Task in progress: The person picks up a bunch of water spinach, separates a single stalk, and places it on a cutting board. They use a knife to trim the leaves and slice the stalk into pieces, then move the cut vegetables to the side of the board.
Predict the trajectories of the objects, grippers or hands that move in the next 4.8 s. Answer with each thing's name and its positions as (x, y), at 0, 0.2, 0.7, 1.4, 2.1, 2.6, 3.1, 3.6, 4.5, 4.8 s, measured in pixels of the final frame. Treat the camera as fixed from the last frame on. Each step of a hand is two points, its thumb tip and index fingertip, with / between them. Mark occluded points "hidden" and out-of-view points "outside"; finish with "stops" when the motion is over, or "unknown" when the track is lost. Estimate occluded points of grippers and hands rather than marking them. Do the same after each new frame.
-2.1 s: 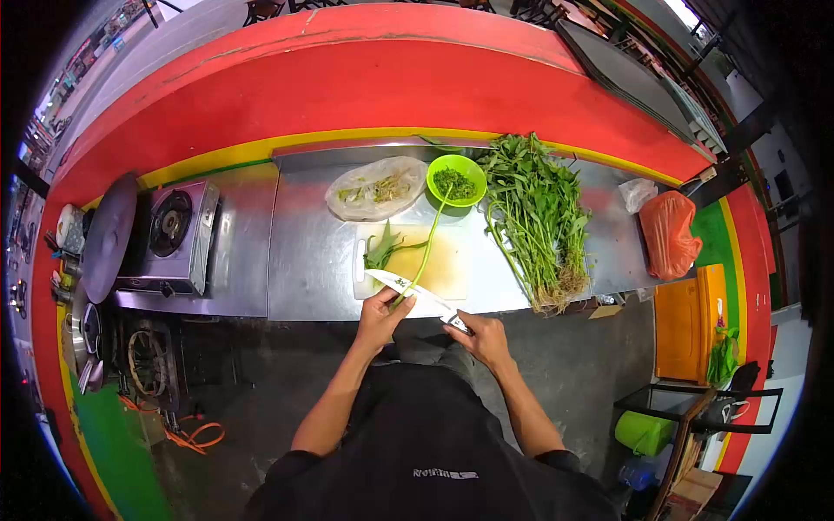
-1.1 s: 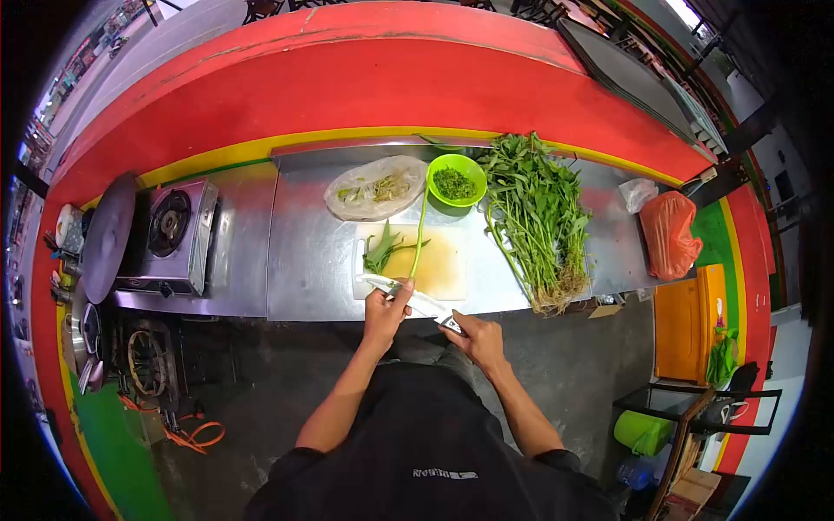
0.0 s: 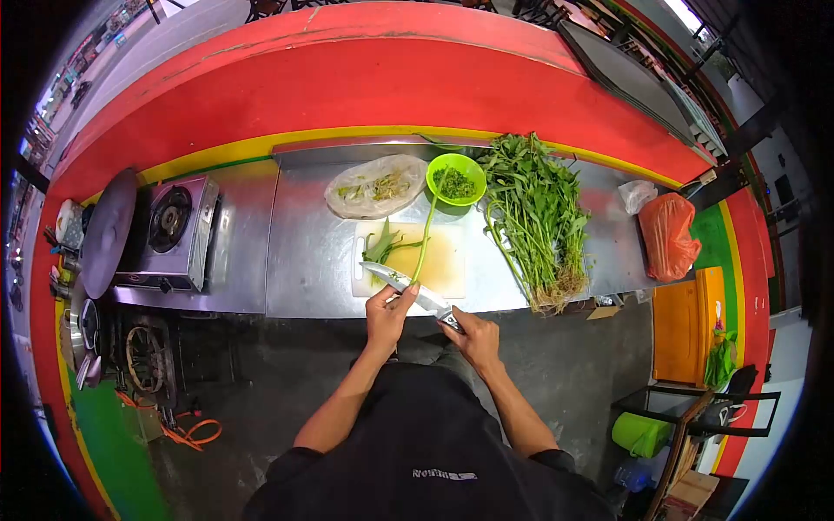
long green water spinach stalk: (426, 234) (422, 235) (425, 234) (435, 241) (433, 246) (437, 256) (442, 269) (443, 273) (431, 269) (428, 271)
left hand: (416, 286)/(418, 282) (416, 289)/(417, 293) (418, 282)/(419, 284) (424, 296)/(424, 290) (423, 291)/(424, 292) (427, 304)/(428, 305) (439, 308)/(437, 310) (434, 304)/(433, 310) (428, 289)/(425, 300) (426, 291)/(423, 299)
right hand: (442, 321)/(450, 305) (440, 319)/(447, 300) (440, 323)/(447, 305) (444, 323)/(451, 306) (444, 329)/(452, 310) (447, 334)/(455, 315) (447, 335)/(456, 316) (453, 334)/(461, 317) (441, 328)/(450, 308) (443, 327)/(450, 307)

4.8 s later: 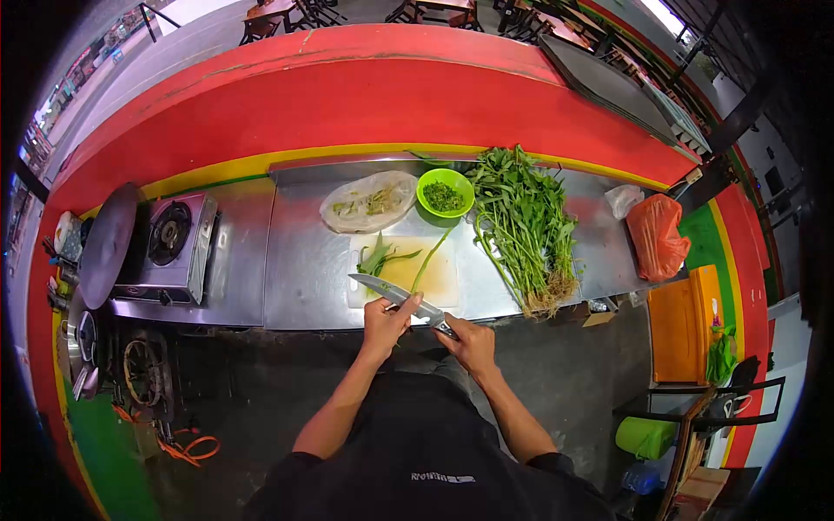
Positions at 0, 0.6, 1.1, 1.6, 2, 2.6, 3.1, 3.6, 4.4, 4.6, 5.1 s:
left hand: (418, 294)/(415, 301) (413, 295)/(414, 287) (412, 298)/(410, 292) (410, 299)/(410, 292) (408, 298)/(410, 293) (414, 288)/(415, 288) (410, 281)/(409, 291) (413, 285)/(414, 291) (412, 292)/(413, 290) (414, 287)/(413, 283) (417, 295)/(419, 291)

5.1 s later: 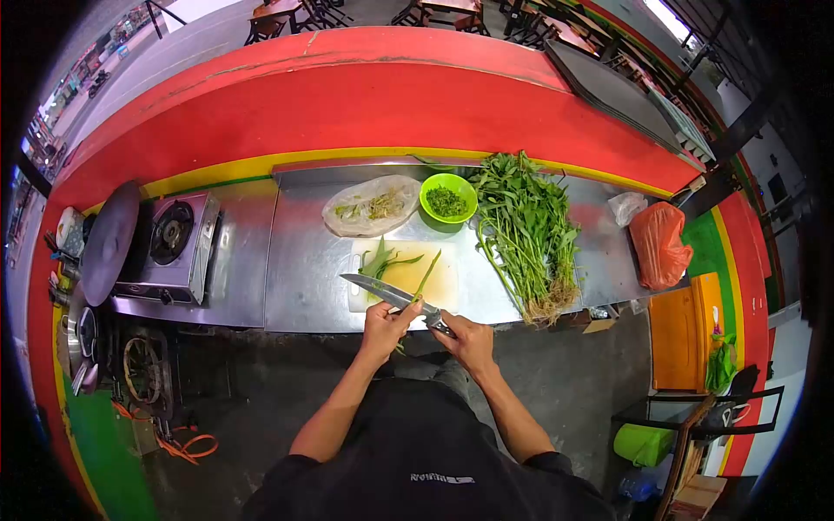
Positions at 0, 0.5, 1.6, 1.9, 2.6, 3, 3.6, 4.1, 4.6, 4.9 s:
large kitchen knife: (401, 298) (408, 300) (402, 298) (412, 293) (406, 290) (403, 288) (400, 289) (403, 278) (410, 279) (448, 254)
left hand: (418, 302)/(420, 299) (413, 307)/(415, 302) (411, 298)/(410, 301) (400, 298)/(400, 297) (408, 289)/(410, 290) (410, 289)/(412, 290) (408, 286)/(410, 287) (417, 300)/(416, 305) (408, 294)/(410, 293) (412, 305)/(412, 305)
right hand: (434, 329)/(440, 309) (443, 332)/(449, 312) (438, 331)/(443, 309) (446, 328)/(452, 307) (437, 325)/(443, 305) (435, 323)/(441, 303) (433, 325)/(439, 305) (431, 314)/(439, 296) (436, 315)/(445, 299) (459, 298)/(468, 291)

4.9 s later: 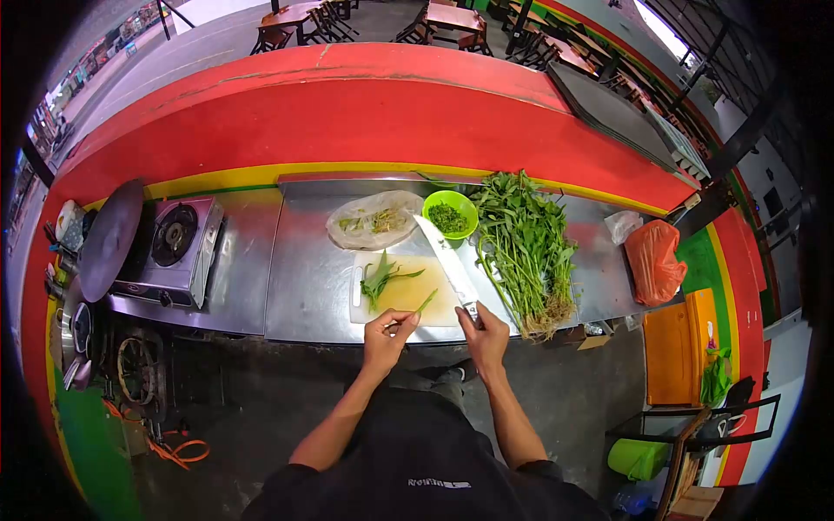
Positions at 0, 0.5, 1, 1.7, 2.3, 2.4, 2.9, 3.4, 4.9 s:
large kitchen knife: (452, 267) (457, 279) (495, 265) (529, 229) (482, 237) (476, 240) (512, 241) (489, 229) (516, 209)
long green water spinach stalk: (421, 307) (421, 318) (418, 320) (413, 266) (421, 271) (422, 259) (354, 237) (338, 233) (367, 289)
thin green stalk strip: hidden hidden hidden hidden hidden hidden (448, 323) (431, 301) (467, 273)
left hand: (416, 315)/(416, 316) (419, 321)/(413, 320) (400, 295)/(401, 300) (353, 215)/(348, 214) (421, 239)/(409, 248) (408, 231)/(396, 242) (362, 221)/(355, 218) (358, 219)/(347, 203) (392, 280)/(392, 275)
right hand: (461, 309)/(470, 304) (441, 308)/(437, 305) (468, 296)/(465, 302) (503, 269)/(497, 274) (463, 277)/(459, 279) (457, 284)/(453, 286) (480, 291)/(474, 294) (460, 273)/(456, 277) (495, 243)/(492, 249)

